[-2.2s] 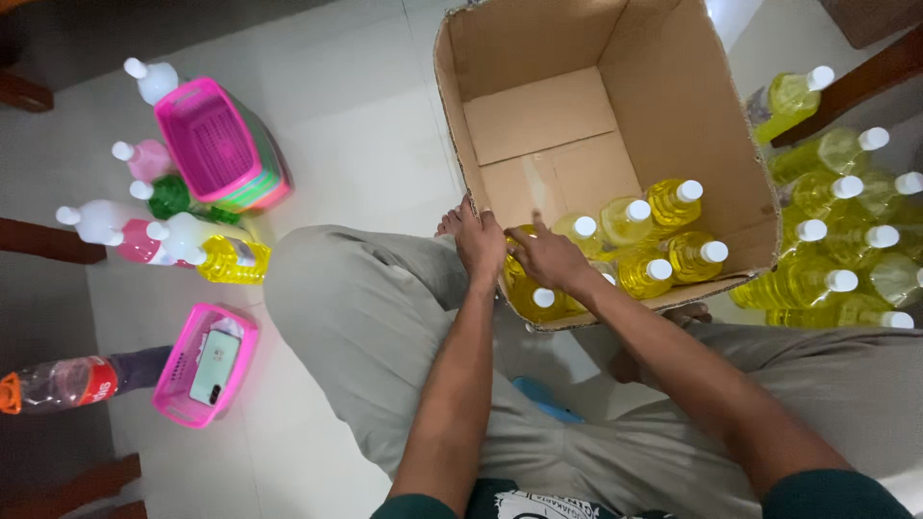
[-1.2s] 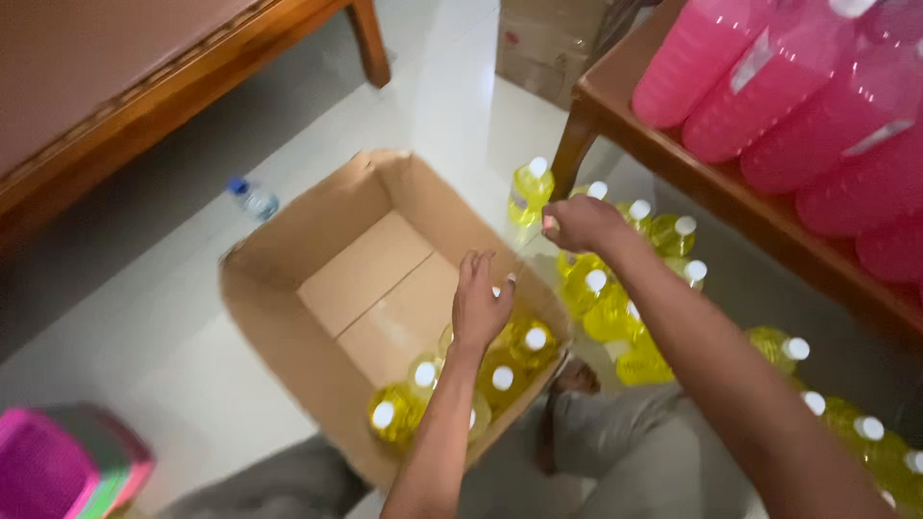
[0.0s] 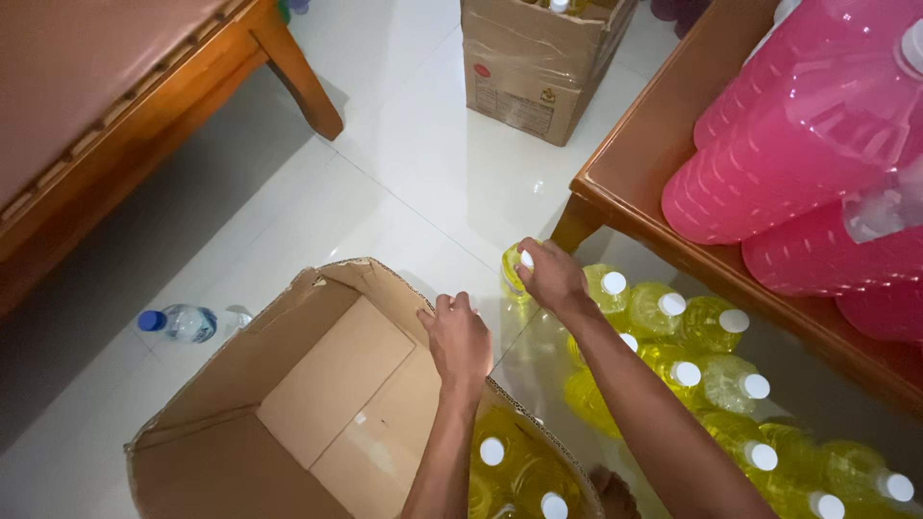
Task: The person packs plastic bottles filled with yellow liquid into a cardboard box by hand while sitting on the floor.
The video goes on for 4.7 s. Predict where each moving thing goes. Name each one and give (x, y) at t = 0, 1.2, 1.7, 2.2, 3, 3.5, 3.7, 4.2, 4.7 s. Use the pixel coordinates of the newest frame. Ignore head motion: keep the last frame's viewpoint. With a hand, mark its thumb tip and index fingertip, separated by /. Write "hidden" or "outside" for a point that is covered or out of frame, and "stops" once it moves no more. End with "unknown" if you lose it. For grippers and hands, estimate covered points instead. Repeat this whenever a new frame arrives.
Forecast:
yellow liquid bottle with white cap: (519, 268) (502, 390) (427, 453) (437, 422) (441, 424) (440, 426) (439, 428) (439, 424) (447, 412)
left hand: (471, 314)/(468, 310) (497, 444)/(469, 403) outside/(451, 482) outside/(443, 485) outside/(442, 486) outside/(441, 486) outside/(442, 485) outside/(442, 484) outside/(444, 486)
right hand: (520, 270)/(523, 255) (510, 375)/(512, 343) (432, 435)/(432, 406) (444, 417)/(442, 394) (447, 427)/(444, 408) (445, 433)/(441, 410) (445, 425)/(438, 405) (454, 440)/(441, 414) (465, 469)/(451, 419)

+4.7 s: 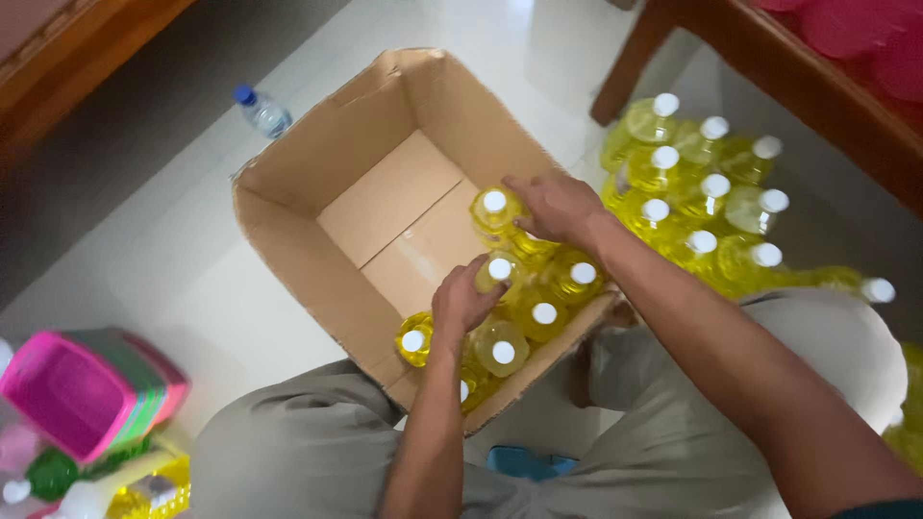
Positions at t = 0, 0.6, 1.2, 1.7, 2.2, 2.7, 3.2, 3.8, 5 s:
yellow liquid bottle with white cap: (642, 219) (642, 219) (636, 219) (635, 219) (636, 221) (669, 197) (694, 161) (570, 184) (446, 242)
left hand: (505, 287)/(488, 258) (594, 283)/(572, 247) (641, 251)/(628, 222) (635, 253)/(635, 222) (635, 256)/(629, 228) (636, 253)/(627, 229) (639, 250)/(622, 214) (489, 287)/(469, 260) (476, 302)/(463, 286)
right hand: (516, 220)/(507, 185) (652, 181)/(652, 190) (648, 215)/(644, 192) (636, 221)/(640, 195) (640, 218)/(643, 204) (672, 172)/(682, 167) (703, 114)/(725, 105) (570, 122)/(588, 113) (439, 221)/(450, 210)

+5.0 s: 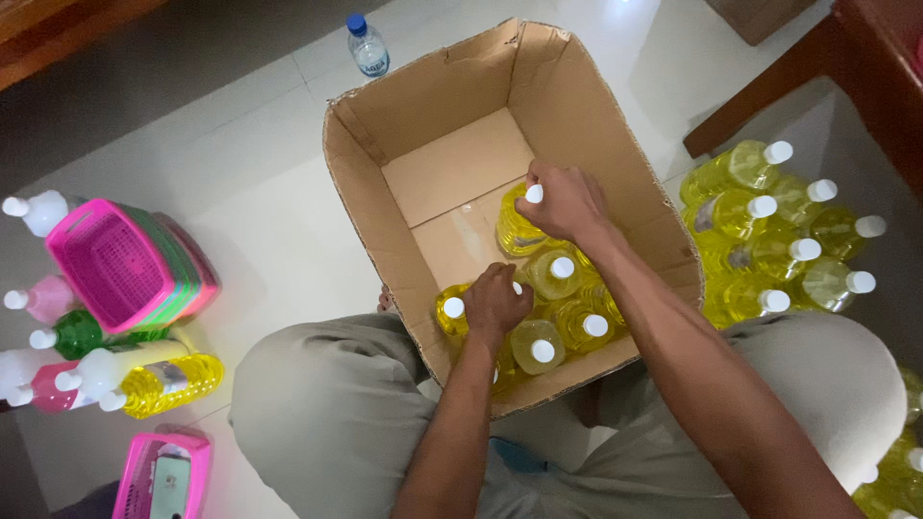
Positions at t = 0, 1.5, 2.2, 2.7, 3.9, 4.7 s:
yellow liquid bottle with white cap: (521, 221) (519, 240) (529, 233) stops
yellow liquid bottle with white cap: (730, 215) (730, 215) (730, 215) (726, 213) (708, 224) (763, 182)
left hand: (525, 289)/(514, 269) (525, 289)/(512, 270) (579, 270)/(583, 264) (729, 224)/(721, 214) (717, 213)/(709, 204) (719, 205)/(695, 208)
right hand: (522, 198)/(536, 190) (519, 244)/(519, 228) (643, 217)/(646, 227) (761, 216)/(763, 195) (722, 213)/(749, 202) (826, 146)/(832, 150)

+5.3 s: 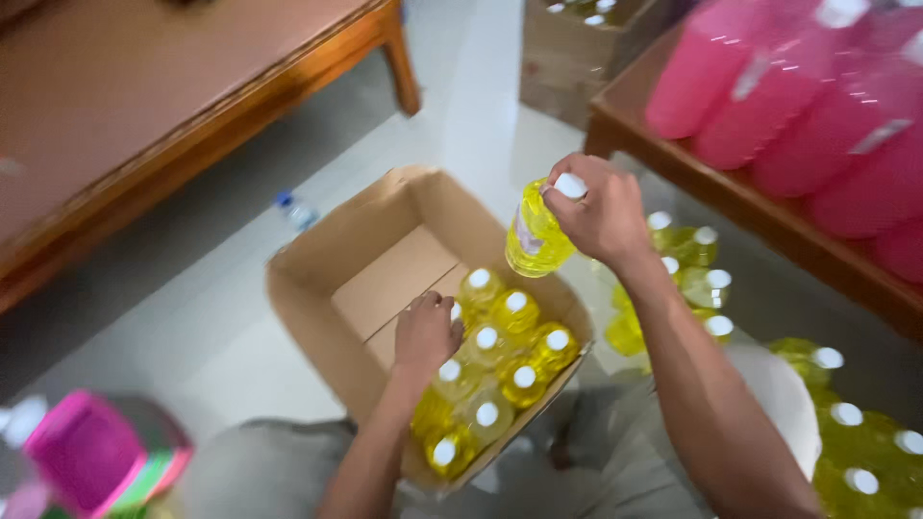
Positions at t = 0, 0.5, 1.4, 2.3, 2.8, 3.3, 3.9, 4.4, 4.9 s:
yellow liquid bottle with white cap: (541, 229) (412, 302) (408, 348) (420, 360) (420, 358) (427, 354) (418, 358) stops
left hand: (459, 326)/(450, 310) (413, 392)/(412, 389) (407, 412)/(407, 413) (406, 412)/(409, 403) (400, 411)/(396, 350) (406, 410)/(403, 354) (408, 408)/(401, 352) (410, 397)/(403, 357) (409, 376)/(406, 350)
right hand: (550, 190)/(554, 184) (404, 279)/(408, 270) (404, 343)/(404, 330) (413, 364)/(409, 347) (413, 372)/(416, 336) (454, 330)/(445, 320) (410, 360)/(410, 351) (411, 359)/(412, 351) (415, 365)/(411, 340)

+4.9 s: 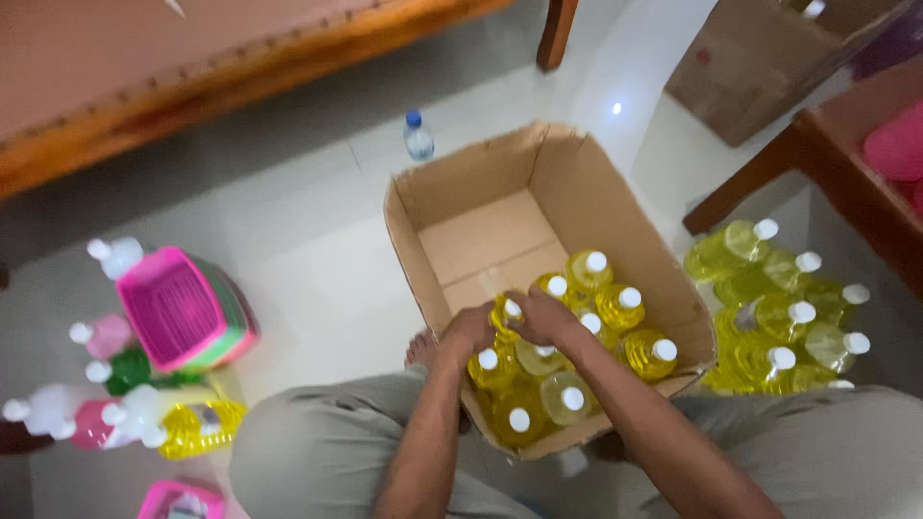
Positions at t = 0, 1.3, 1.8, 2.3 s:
pale yellow liquid bottle with white cap: (728, 248) (728, 248) (725, 250) (710, 261)
left hand: (498, 330)/(497, 305) (735, 296)/(724, 284) (733, 293)/(720, 282) (729, 290)/(721, 282)
right hand: (509, 322)/(507, 297) (745, 274)/(743, 265) (741, 259)/(757, 236) (732, 254)/(740, 243)

